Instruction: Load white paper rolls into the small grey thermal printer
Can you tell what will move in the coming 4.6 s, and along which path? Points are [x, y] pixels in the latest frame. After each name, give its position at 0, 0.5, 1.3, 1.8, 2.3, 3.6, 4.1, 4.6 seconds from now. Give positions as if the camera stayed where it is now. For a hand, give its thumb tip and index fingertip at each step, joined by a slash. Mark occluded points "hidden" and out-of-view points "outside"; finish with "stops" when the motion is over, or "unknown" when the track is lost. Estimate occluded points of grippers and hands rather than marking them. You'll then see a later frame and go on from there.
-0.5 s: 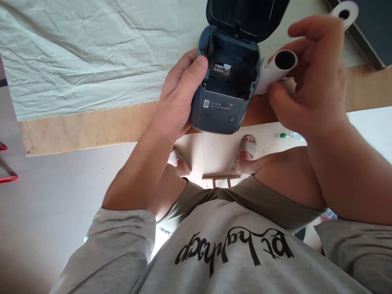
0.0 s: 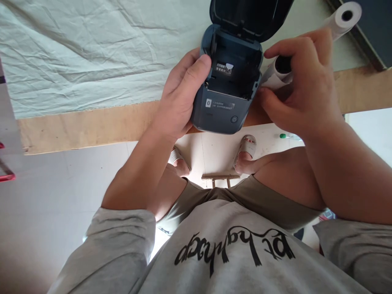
small grey thermal printer: [229, 78] [227, 79] [221, 79] [228, 80] [229, 79] [227, 71] [224, 73] [227, 71]
thin white paper roll with wide black core: [277, 73] [283, 61] [227, 75] [231, 83] hidden hidden hidden [231, 66]
left hand: [207, 54]/[235, 62] [207, 54]/[230, 60] [205, 65]/[213, 32] [219, 98]/[220, 28] [199, 67]/[228, 63] [195, 47]/[225, 27] [196, 64]/[205, 74] [203, 56]/[223, 59]
right hand: [273, 97]/[268, 56] [282, 86]/[295, 24] [242, 94]/[241, 85] unknown

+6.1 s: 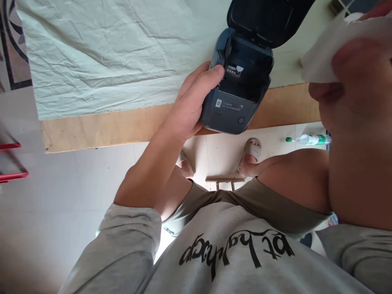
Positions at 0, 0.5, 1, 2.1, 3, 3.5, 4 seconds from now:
thin white paper roll with wide black core: [340, 47] [309, 52] [293, 54] [293, 54] [293, 54] [293, 54] hidden
thick white paper roll with narrow core: [341, 37] [341, 37] [341, 37] hidden [244, 84] [247, 90] hidden
left hand: [219, 64]/[234, 76] [220, 66]/[236, 75] [220, 65]/[234, 75] [221, 65]/[231, 77] [231, 88]/[225, 36] [230, 108]/[235, 40] [232, 78]/[236, 65]
right hand: [379, 35]/[352, 4] [294, 81]/[321, 25] [318, 62]/outside unknown

